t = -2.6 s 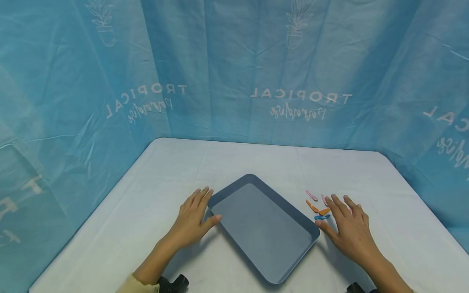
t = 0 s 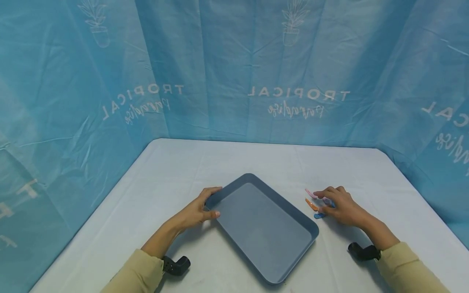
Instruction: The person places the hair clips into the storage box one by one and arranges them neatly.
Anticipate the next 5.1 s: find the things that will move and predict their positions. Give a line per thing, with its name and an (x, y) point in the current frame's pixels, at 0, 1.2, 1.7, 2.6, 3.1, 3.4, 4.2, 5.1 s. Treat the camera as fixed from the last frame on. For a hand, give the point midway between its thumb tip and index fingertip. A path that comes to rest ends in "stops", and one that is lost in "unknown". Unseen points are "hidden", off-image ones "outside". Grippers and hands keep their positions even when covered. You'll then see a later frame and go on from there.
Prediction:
orange hair clip: (311, 205) (311, 205) (311, 206) (309, 203) (303, 193) (295, 190) (261, 199) (239, 217)
right hand: (311, 202) (303, 203) (304, 205) (302, 202) (296, 193) (288, 189) (254, 198) (232, 216)

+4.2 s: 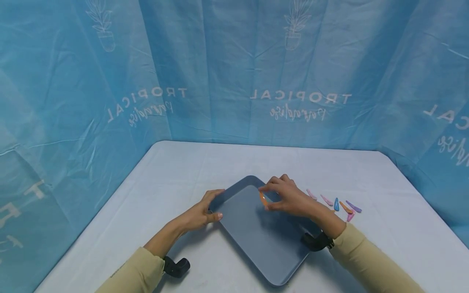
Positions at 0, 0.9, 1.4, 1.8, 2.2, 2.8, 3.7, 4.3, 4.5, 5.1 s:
orange hair clip: (264, 200) (242, 218) (236, 228) (234, 233) stops
right hand: (256, 199) (235, 217) (229, 227) (227, 232) (227, 234) (227, 235) (234, 218) (260, 189) (270, 184) (295, 179)

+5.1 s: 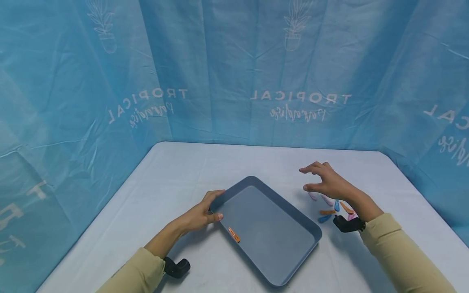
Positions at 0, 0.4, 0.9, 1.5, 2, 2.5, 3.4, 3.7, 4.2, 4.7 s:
light pink hair clip: (312, 196) (312, 196) (312, 196) (312, 196) (313, 195) (312, 194) (312, 189) (307, 185) (293, 182) (274, 189)
right hand: (295, 180) (302, 182) (307, 186) (308, 192) (306, 193) (303, 193) (304, 188) (299, 184) (285, 182) (266, 188)

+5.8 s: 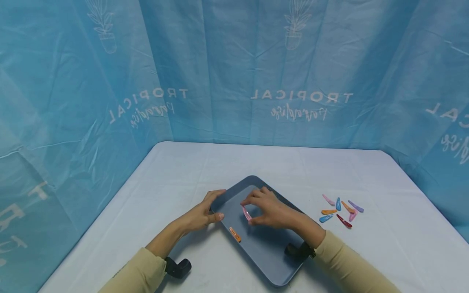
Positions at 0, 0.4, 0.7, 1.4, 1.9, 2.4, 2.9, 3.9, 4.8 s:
light pink hair clip: (247, 214) (243, 221) (241, 225) (241, 231) stops
right hand: (240, 213) (236, 220) (234, 225) (234, 231) (233, 232) (233, 231) (238, 218) (280, 190) (319, 192)

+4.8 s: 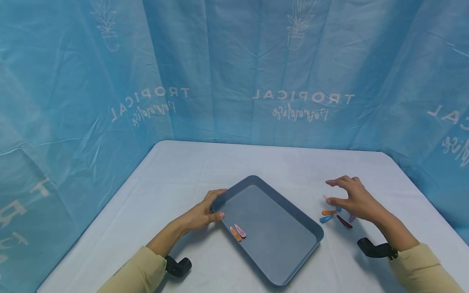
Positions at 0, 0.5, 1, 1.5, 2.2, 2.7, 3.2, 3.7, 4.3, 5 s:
blue hair clip: (339, 209) (339, 209) (339, 209) (339, 205) (339, 206) (339, 206) (336, 201) (319, 195) (288, 193) (259, 204)
right hand: (320, 192) (328, 198) (331, 202) (332, 204) unknown

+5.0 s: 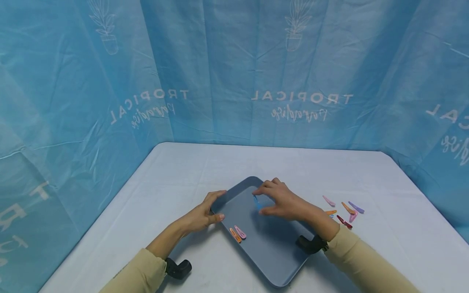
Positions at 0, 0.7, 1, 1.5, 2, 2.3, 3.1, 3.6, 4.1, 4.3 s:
blue hair clip: (259, 205) (246, 220) (245, 226) stops
right hand: (251, 203) (239, 220) (238, 224) (238, 227) (238, 227) (242, 218) (278, 190) (305, 187) (322, 192) (325, 194)

